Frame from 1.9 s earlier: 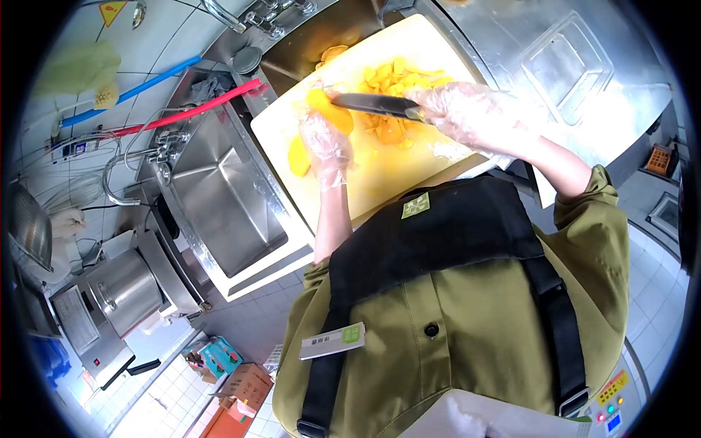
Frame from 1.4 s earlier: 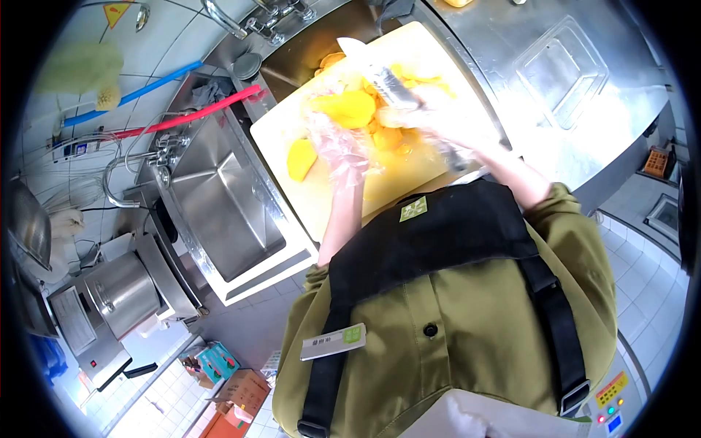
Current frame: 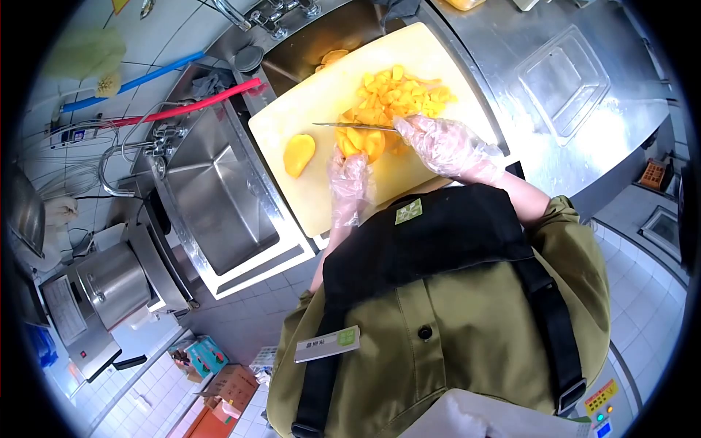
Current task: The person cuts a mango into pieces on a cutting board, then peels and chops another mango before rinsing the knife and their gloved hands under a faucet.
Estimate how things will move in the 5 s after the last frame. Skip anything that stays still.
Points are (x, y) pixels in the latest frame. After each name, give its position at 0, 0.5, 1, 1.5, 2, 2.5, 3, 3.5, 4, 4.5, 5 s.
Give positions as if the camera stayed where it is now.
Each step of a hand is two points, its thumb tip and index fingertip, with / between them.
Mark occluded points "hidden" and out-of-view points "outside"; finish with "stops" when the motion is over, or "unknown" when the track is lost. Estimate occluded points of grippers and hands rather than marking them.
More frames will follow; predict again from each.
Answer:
black kitchen knife: (383, 128) (395, 119) (374, 140) (393, 120) (380, 149) (367, 139) (364, 141) (366, 145) (377, 133) (374, 125) (361, 136)
mango piece with pit: (359, 142) (360, 148) (356, 146) (356, 146) (362, 142) (365, 153) (359, 159) (351, 150) (358, 153) (365, 152) (349, 147)
left hand: (358, 151)/(352, 135) (357, 162)/(348, 145) (371, 152)/(356, 136) (355, 165)/(348, 145) (365, 156)/(366, 150) (362, 161)/(359, 149) (355, 166)/(353, 157) (350, 164)/(342, 151) (351, 171)/(347, 153) (370, 169)/(353, 149) (363, 155)/(345, 141)
right hand: (421, 141)/(402, 122) (414, 132)/(407, 118) (408, 162)/(390, 138) (411, 137)/(404, 117) (415, 154)/(395, 139) (395, 155)/(385, 137) (392, 157)/(381, 138) (397, 168)/(386, 146) (391, 149)/(383, 132) (397, 148)/(387, 126) (391, 157)/(384, 133)

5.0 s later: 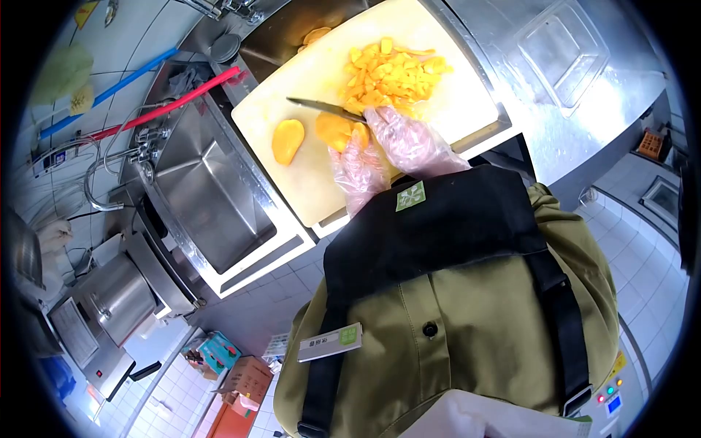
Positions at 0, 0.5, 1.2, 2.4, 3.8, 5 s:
black kitchen knife: (353, 116) (363, 109) (362, 118) (366, 127) (369, 125) (413, 72)
mango piece with pit: (341, 129) (345, 118) (345, 122) (347, 123) (343, 141) (304, 29)
left hand: (356, 136)/(336, 122) (346, 127)/(336, 109) (349, 124)/(346, 116) (345, 134)/(341, 124) (355, 156)/(337, 146) (283, 66)/(267, 67)
right hand: (387, 136)/(377, 111) (384, 135)/(376, 115) (398, 137)/(379, 114) (400, 137)/(385, 117) (391, 138)/(377, 121) (428, 97)/(428, 91)

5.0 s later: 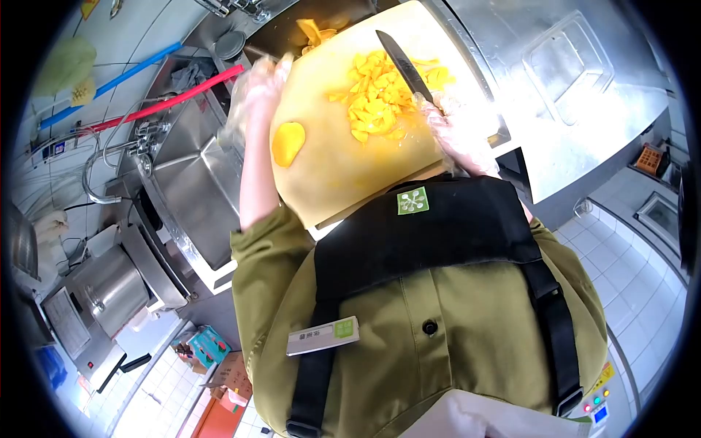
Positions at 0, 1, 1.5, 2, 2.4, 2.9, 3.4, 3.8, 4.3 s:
black kitchen knife: (416, 83) (353, 131) (358, 141) (361, 134) (348, 114) (336, 87) (280, 98) (255, 113) (252, 110)
oval mango half: (288, 143) (343, 143) (352, 139) (331, 97) (334, 83) (347, 108) (299, 121) (278, 133) (260, 139)
left hand: (287, 68)/(270, 68) (328, 140)/(318, 122) (342, 137)/(345, 109) (322, 104)/(308, 65) (311, 95)/(320, 74) (329, 124)/(340, 78) (279, 137)/(288, 82) (251, 134)/(265, 99) (239, 137)/(246, 96)
right hand: (430, 109)/(430, 102) (397, 122)/(368, 110) (408, 123)/(381, 110) (414, 108)/(380, 95) (401, 96)/(372, 80) (396, 89)/(364, 65) (347, 79)/(303, 69) (307, 81)/(260, 82) (287, 74)/(240, 84)

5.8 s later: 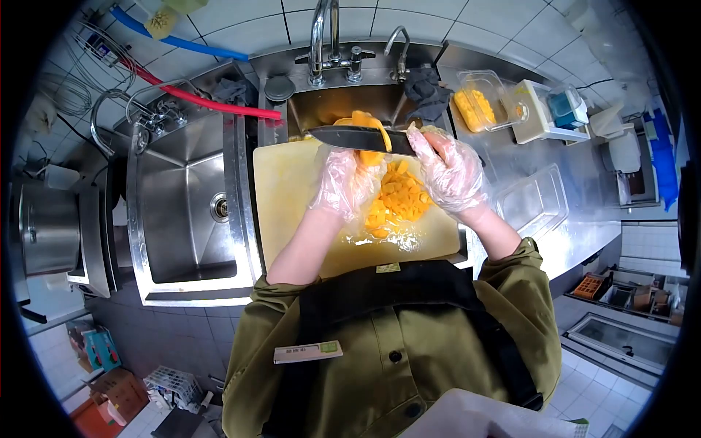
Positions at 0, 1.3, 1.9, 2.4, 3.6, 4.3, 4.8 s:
black kitchen knife: (383, 140) (341, 103) (357, 106) (370, 165) (386, 225) (373, 218) (390, 213)
oval mango half: (368, 145) (338, 121) (335, 132) (353, 160) (376, 224) (362, 224) (367, 222)
left hand: (349, 122)/(359, 117) (329, 112)/(338, 94) (327, 123)/(332, 116) (338, 152)/(341, 147) (371, 222)/(363, 208) (369, 226)/(373, 215) (355, 219)/(365, 209)
right hand: (427, 158)/(413, 136) (378, 114)/(363, 97) (370, 120)/(375, 123) (405, 182)/(389, 160) (407, 239)/(401, 226) (399, 240)/(393, 220) (402, 236)/(400, 220)

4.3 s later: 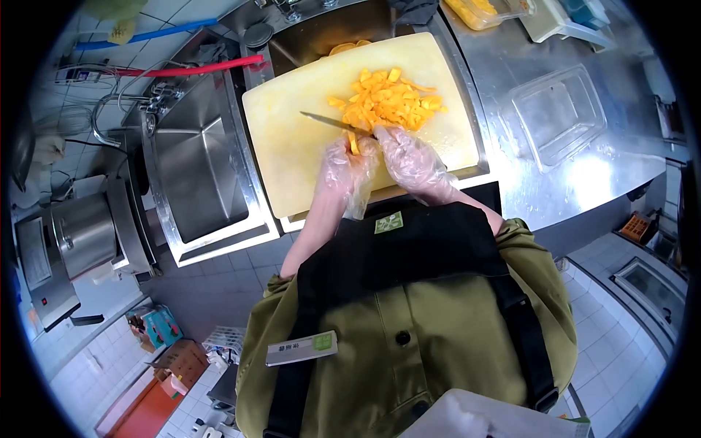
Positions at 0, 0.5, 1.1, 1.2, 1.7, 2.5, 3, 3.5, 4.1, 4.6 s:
black kitchen knife: (359, 130) (377, 122) (372, 135) (372, 138) (382, 122) (371, 133) (373, 118) (376, 121) (357, 146) (354, 138)
oval mango half: (354, 140) (359, 137) (357, 136) (355, 136) (353, 134) (358, 136) (352, 137) (357, 147) (337, 131) (347, 138)
left hand: (362, 142)/(366, 130) (342, 136)/(355, 124) (341, 125)/(344, 116) (340, 125)/(337, 114) (346, 136)/(344, 118) (356, 136)/(349, 121) (340, 134)/(342, 123) (350, 140)/(358, 132) (326, 109)/(339, 102) (321, 116)/(345, 102)
right hand: (394, 152)/(384, 130) (396, 145)/(391, 128) (409, 150)/(396, 132) (409, 150)/(393, 133) (411, 142)/(400, 122) (406, 145)/(389, 123) (400, 138)/(390, 121) (400, 137)/(388, 119) (390, 162)/(373, 138) (387, 153)/(367, 127)

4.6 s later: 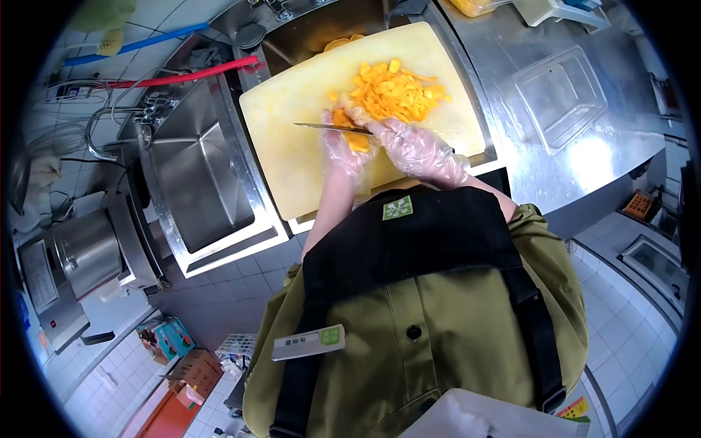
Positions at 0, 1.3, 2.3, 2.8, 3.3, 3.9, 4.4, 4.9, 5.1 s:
black kitchen knife: (359, 130) (372, 108) (353, 130) (357, 138) (347, 129) (364, 115) (423, 128) (384, 41) (326, 48)
oval mango half: (350, 131) (353, 136) (352, 139) (344, 136) (350, 135) (364, 139) (355, 124) hidden hidden
left hand: (323, 111)/(346, 95) (352, 139)/(358, 109) (327, 113)/(339, 111) (315, 111)/(334, 100) (315, 103)/(344, 93) (367, 128)/(368, 111) (364, 127)/(374, 105) (312, 22)/(319, 38) (308, 31)/(321, 43)
right hand: (393, 144)/(371, 118) (388, 125)/(383, 113) (376, 153)/(369, 123) (377, 151)/(376, 144) (365, 150)/(366, 132) (386, 124)/(373, 117) (432, 135)/(441, 145) (380, 34)/(385, 47) (319, 31)/(318, 37)

